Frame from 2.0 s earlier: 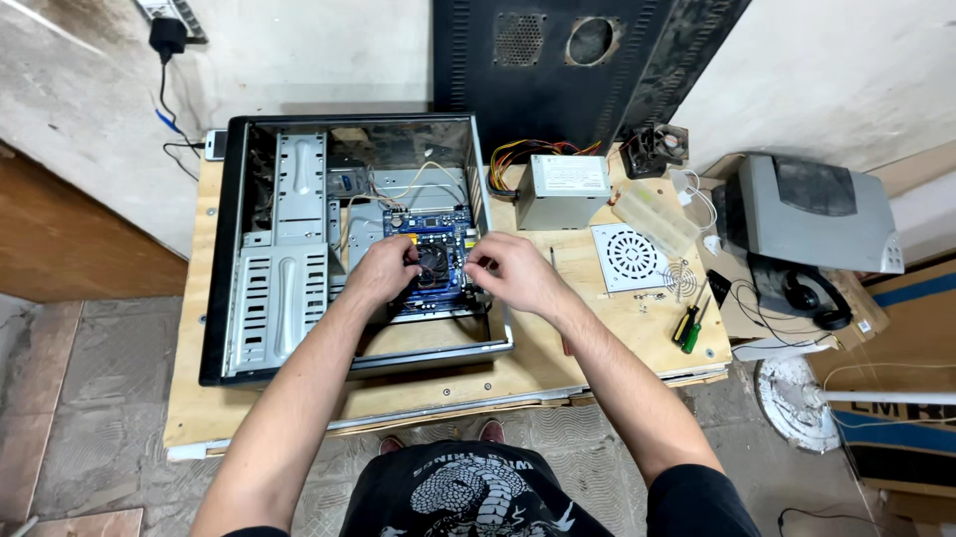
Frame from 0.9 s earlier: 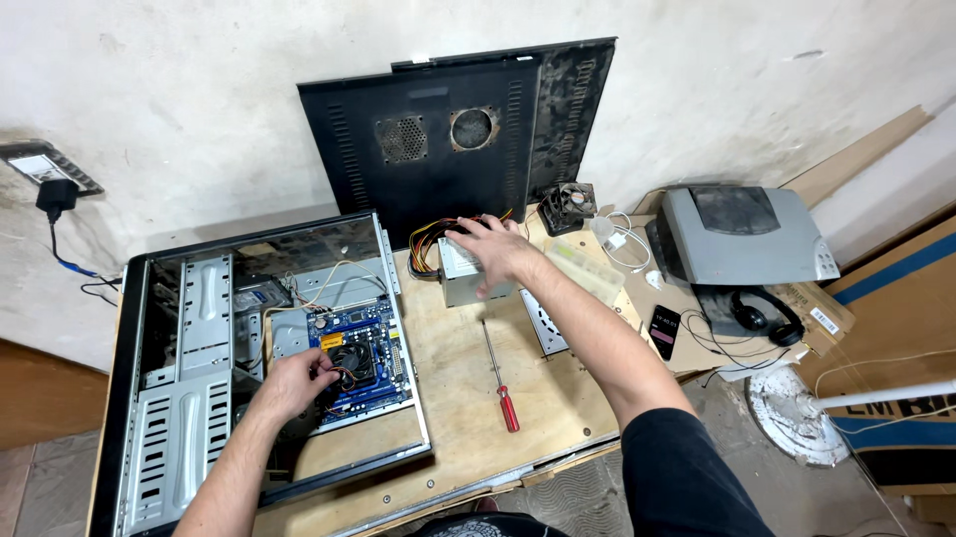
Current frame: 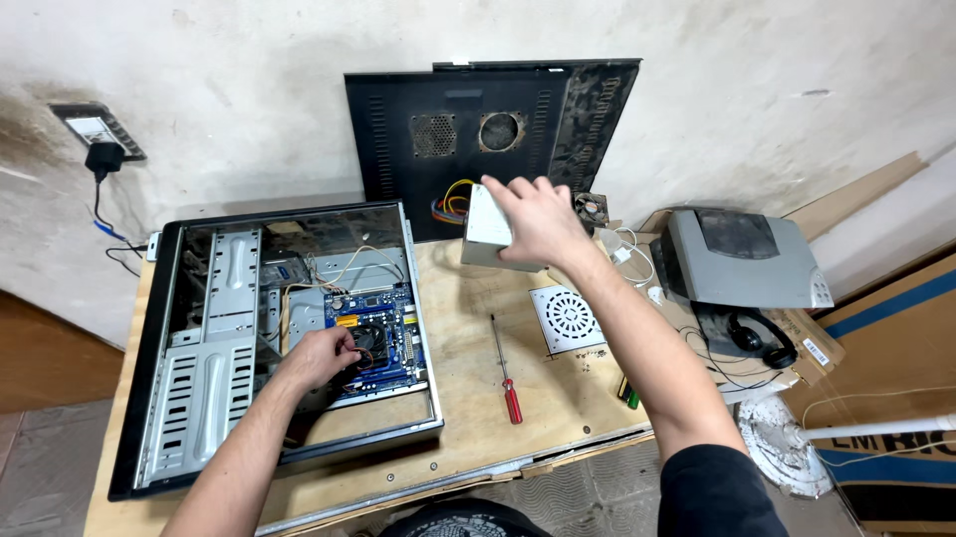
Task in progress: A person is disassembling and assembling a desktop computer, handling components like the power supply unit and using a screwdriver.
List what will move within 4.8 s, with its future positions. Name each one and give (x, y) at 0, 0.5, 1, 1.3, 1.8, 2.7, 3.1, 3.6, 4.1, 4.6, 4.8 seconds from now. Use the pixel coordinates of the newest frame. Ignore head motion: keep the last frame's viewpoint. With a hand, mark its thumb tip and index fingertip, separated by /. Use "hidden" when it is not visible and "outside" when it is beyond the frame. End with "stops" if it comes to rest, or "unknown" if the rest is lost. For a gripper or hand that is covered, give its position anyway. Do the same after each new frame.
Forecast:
gray power supply unit with colored cables: (496, 228) (413, 207) (328, 338) (371, 350) (388, 347) (362, 379) (361, 394) (368, 399) (380, 392) (397, 384) (392, 383)
left hand: (355, 359)/(350, 354) (361, 362)/(355, 355) (369, 349)/(361, 358) (366, 339)/(365, 350) (353, 304)/(352, 313) (352, 284)/(357, 307) (369, 307)/(358, 320) (387, 346)/(366, 343) (365, 353)/(358, 328) (338, 314)/(321, 314) (335, 317)/(306, 316)
right hand: (504, 256)/(485, 180) (430, 255)/(425, 125) (347, 377)/(346, 264) (366, 392)/(371, 282) (377, 377)/(403, 279) (368, 424)/(355, 330) (354, 450)/(338, 357) (357, 420)/(351, 370) (392, 384)/(390, 360) (450, 349)/(449, 338) (455, 354)/(453, 343)

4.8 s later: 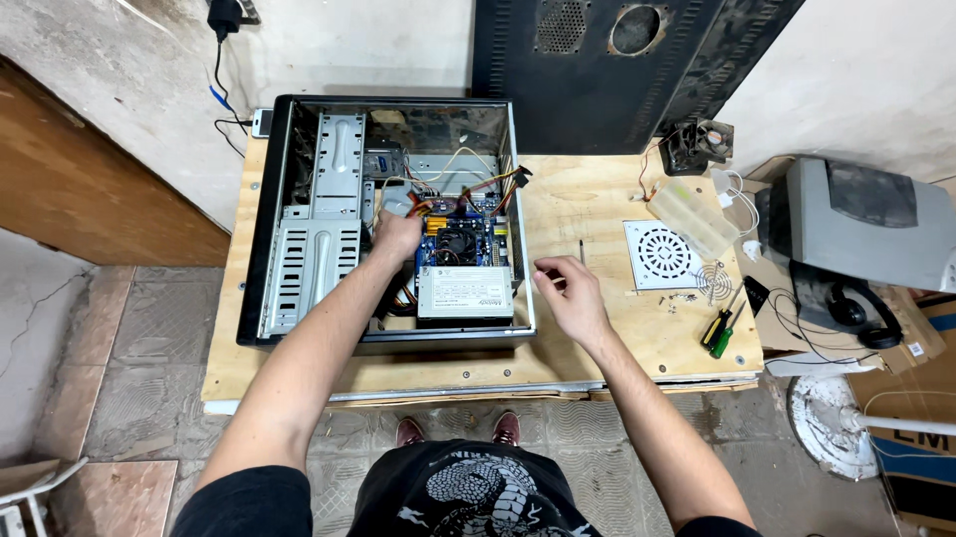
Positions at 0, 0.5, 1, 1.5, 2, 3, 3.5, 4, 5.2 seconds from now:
gray power supply unit with colored cables: (465, 294) (468, 293) (471, 300) (476, 305) (480, 305) (481, 304) (471, 301) (464, 303) (459, 307)
left hand: (418, 220)/(388, 215) (468, 269)/(434, 255) (466, 283)/(433, 276) (475, 290)/(437, 282) (478, 292)/(439, 284) (485, 274)/(423, 290) (477, 268)/(412, 291) (462, 266)/(411, 300) (453, 270)/(402, 297)
right hand: (538, 274)/(537, 263) (528, 283)/(524, 272) (519, 316)/(507, 311) (521, 326)/(519, 306) (539, 313)/(532, 306) (502, 327)/(501, 309) (495, 322)/(493, 312) (500, 315)/(492, 305) (507, 307)/(494, 302)

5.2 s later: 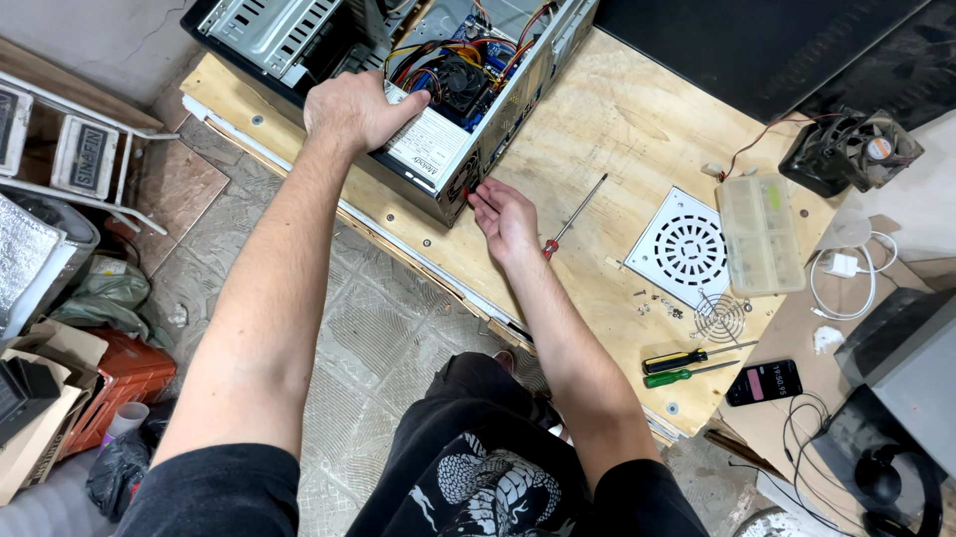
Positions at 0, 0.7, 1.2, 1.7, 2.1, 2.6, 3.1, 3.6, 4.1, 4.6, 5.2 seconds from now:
right hand: (491, 193)/(484, 180) (491, 191)/(486, 177) (494, 181)/(488, 171) (472, 193)/(480, 180) (496, 205)/(492, 190) (495, 203)/(490, 191) (495, 198)/(493, 186) (547, 229)/(527, 198) (666, 298)/(671, 287) (643, 311)/(647, 301) (632, 294)/(632, 294)

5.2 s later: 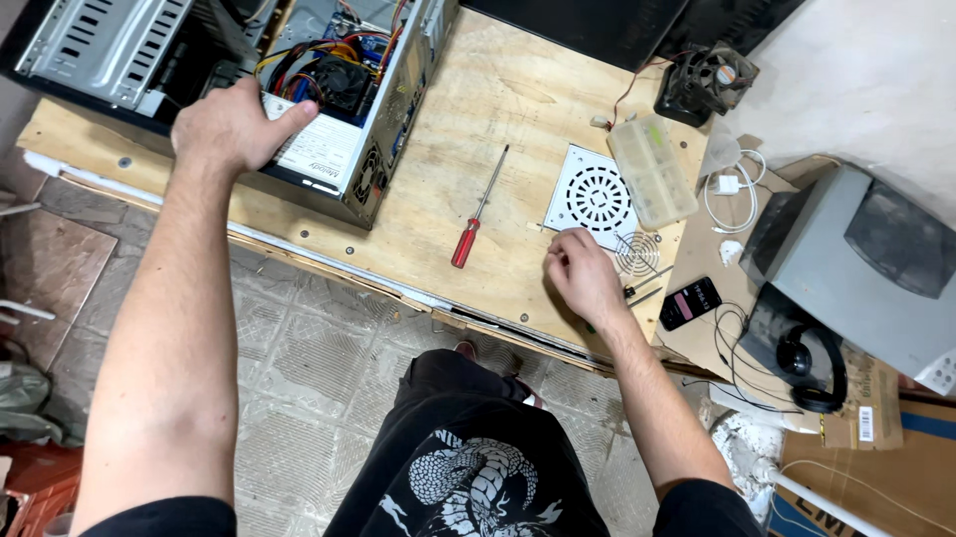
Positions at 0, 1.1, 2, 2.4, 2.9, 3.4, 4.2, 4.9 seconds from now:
right hand: (552, 257)/(552, 256) (368, 228)/(368, 223) stops

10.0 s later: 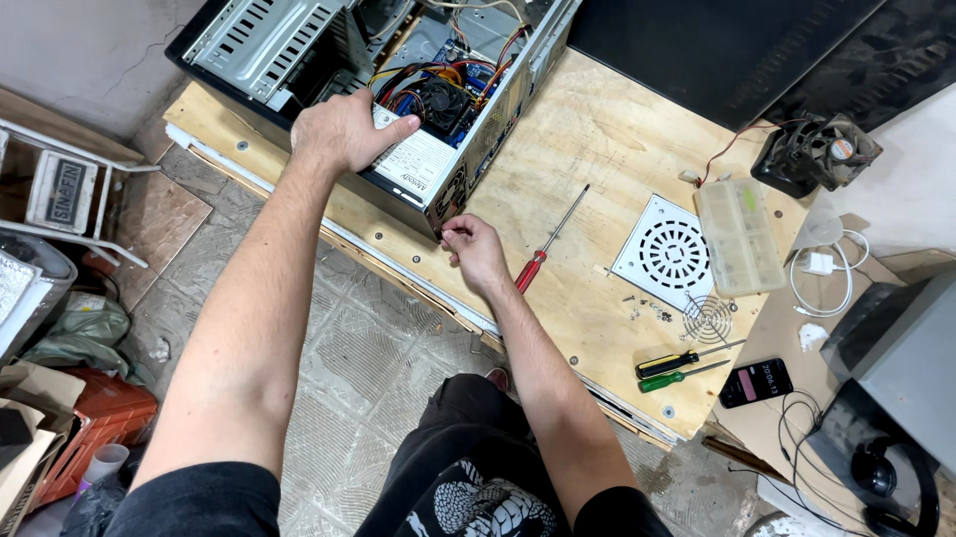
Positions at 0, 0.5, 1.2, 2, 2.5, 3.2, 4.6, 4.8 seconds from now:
long red-handled screwdriver: (548, 242) (548, 242) (548, 242) (548, 242) (548, 242) (555, 238) (513, 272) (512, 271)
right hand: (445, 233)/(443, 230) (446, 233)/(441, 235) (445, 232)/(442, 232) (446, 231)/(444, 231) (449, 233)/(445, 228) (510, 241)/(547, 236) (539, 288)/(535, 274) (537, 287)/(533, 273)

